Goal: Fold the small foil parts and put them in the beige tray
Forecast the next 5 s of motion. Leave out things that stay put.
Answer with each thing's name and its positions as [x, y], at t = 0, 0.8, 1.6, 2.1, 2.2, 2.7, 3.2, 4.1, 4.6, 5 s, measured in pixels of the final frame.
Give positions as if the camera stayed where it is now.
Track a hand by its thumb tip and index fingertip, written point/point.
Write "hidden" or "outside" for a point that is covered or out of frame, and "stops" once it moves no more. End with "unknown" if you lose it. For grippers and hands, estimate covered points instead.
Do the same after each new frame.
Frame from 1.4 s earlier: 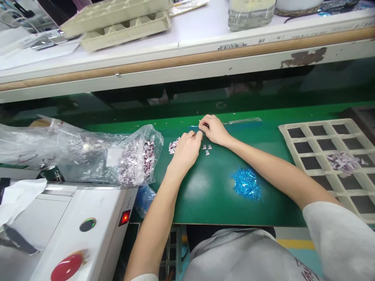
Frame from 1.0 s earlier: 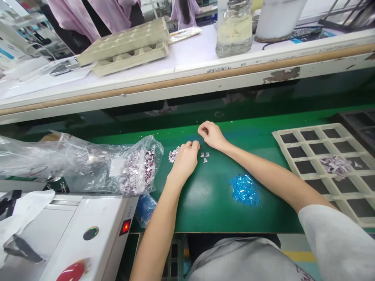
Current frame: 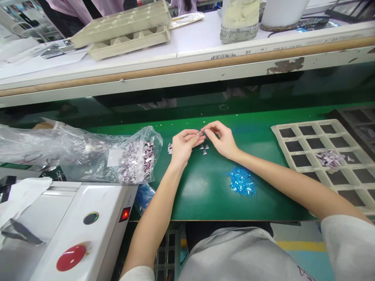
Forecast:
small silver-purple foil part: [202, 133] [202, 134] [203, 134] [203, 135] [203, 136] [192, 132] [193, 133] [192, 132] [198, 134] [210, 156]
left hand: [204, 133]/[199, 133] [207, 134]/[198, 135] [207, 135]/[199, 135] [209, 137]/[201, 136] [209, 138]/[201, 135] [191, 134]/[194, 131] [189, 135]/[193, 132] [191, 133]/[191, 130] [198, 135]/[198, 132] [209, 152]/[211, 153]
right hand: [204, 130]/[204, 132] [203, 132]/[203, 134] [203, 133]/[203, 134] [202, 136]/[200, 131] [203, 136]/[200, 129] [200, 132]/[199, 131] [198, 136]/[198, 136] [197, 125]/[198, 126] [202, 131]/[204, 128] [208, 131]/[209, 130]

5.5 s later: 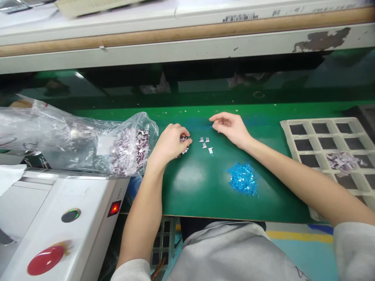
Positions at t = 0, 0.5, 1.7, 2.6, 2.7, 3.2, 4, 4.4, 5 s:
small silver-purple foil part: hidden [189, 138] [206, 136] [206, 143] stops
left hand: [190, 140]/[190, 140] [190, 136]/[191, 139] [208, 137]/[207, 137] [189, 145]/[189, 140] [188, 146]/[189, 142] [186, 138]/[188, 146] [187, 123]/[189, 126] stops
right hand: [212, 126]/[210, 122] [211, 126]/[210, 121] [207, 134]/[207, 128] [209, 141]/[207, 140] [208, 139]/[206, 138] [199, 120]/[195, 119] [198, 118]/[196, 120] [189, 116]/[192, 118] [189, 119]/[191, 120]

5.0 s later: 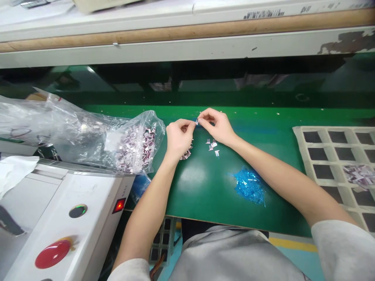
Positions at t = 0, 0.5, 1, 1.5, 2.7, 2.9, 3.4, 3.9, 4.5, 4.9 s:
small silver-purple foil part: [197, 123] [197, 130] [202, 140] stops
small silver-purple foil part: hidden hidden hidden [189, 122] [191, 123] [192, 125] [192, 124] [193, 125] [195, 126] [198, 138]
left hand: [194, 123]/[196, 126] [186, 126]/[188, 127] [187, 134]/[188, 133] [189, 125]/[193, 123] [196, 127]/[191, 125] [197, 127]/[191, 125] [196, 128]/[191, 125] [196, 128]/[192, 125] [194, 129]/[189, 124] [187, 134]/[188, 132]
right hand: [198, 120]/[199, 121] [198, 129]/[198, 122] [203, 139]/[198, 136] [200, 120]/[199, 118] [202, 119]/[199, 120] [202, 119]/[200, 120] [203, 118]/[201, 120] [196, 122]/[197, 125] [197, 126]/[194, 121] [200, 133]/[196, 129]

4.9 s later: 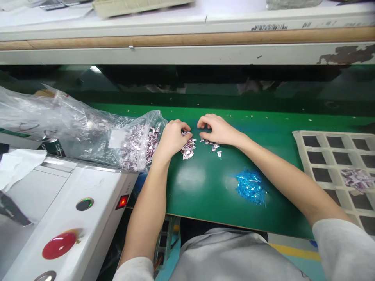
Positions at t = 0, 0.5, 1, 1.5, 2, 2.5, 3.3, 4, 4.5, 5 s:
small silver-purple foil part: hidden hidden [190, 134] [190, 130] [194, 123] [197, 123] [197, 123] [197, 125] [197, 124] [200, 135]
left hand: [190, 134]/[191, 132] [188, 134]/[190, 135] [190, 137]/[189, 136] [191, 131]/[190, 132] [197, 125]/[194, 124] [199, 124]/[195, 124] [200, 125]/[196, 124] [197, 127]/[196, 126] [199, 126]/[197, 125] [188, 129]/[189, 128]
right hand: [203, 134]/[200, 130] [205, 121]/[202, 120] [205, 121]/[202, 121] [206, 121]/[203, 121] [205, 118]/[204, 121] [200, 122]/[200, 125] [200, 122]/[202, 122] [201, 125]/[202, 127] [199, 124]/[198, 120] [204, 135]/[201, 129]

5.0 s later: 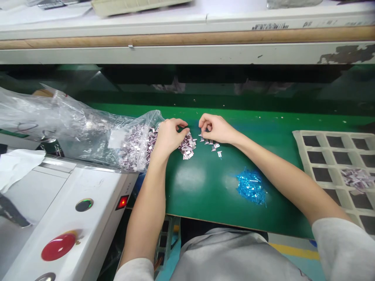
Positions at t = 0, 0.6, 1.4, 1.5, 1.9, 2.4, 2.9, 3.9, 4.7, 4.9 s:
small silver-purple foil part: [200, 135] [203, 142] [204, 142] [204, 142] [204, 142] [204, 142] [204, 142] hidden hidden hidden
small silver-purple foil part: hidden [190, 134] [189, 121] [190, 121] [191, 121] [192, 124] [193, 124] [199, 138] stops
left hand: [188, 129]/[189, 128] [191, 135]/[192, 134] [193, 122]/[191, 122] [194, 120]/[190, 120] [193, 121]/[189, 120] [199, 128]/[191, 125] [200, 126]/[192, 124] [193, 137]/[194, 136] [198, 126]/[192, 125] [198, 126]/[193, 125]
right hand: [204, 135]/[201, 129] [206, 143]/[203, 137] [203, 122]/[200, 120] [204, 121]/[201, 120] [204, 119]/[203, 121] [194, 120]/[196, 122] [196, 121]/[195, 123] [203, 135]/[198, 130] [203, 120]/[201, 122] [202, 116]/[201, 119]

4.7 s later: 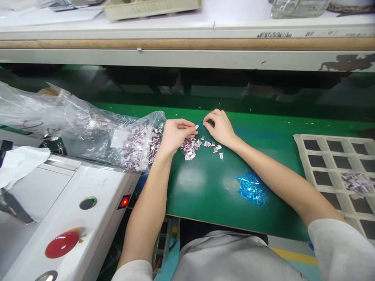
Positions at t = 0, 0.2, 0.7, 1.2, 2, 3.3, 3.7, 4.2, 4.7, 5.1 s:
small silver-purple foil part: hidden hidden hidden hidden hidden [196, 133] [194, 129] [195, 126] stops
right hand: [205, 122]/[203, 124] [205, 118]/[203, 120] [203, 118]/[203, 121] [199, 122]/[200, 126] [200, 125]/[196, 121] [205, 125]/[199, 125] [206, 124]/[202, 121] [207, 124]/[202, 122] [206, 123]/[202, 123] [204, 122]/[204, 125]

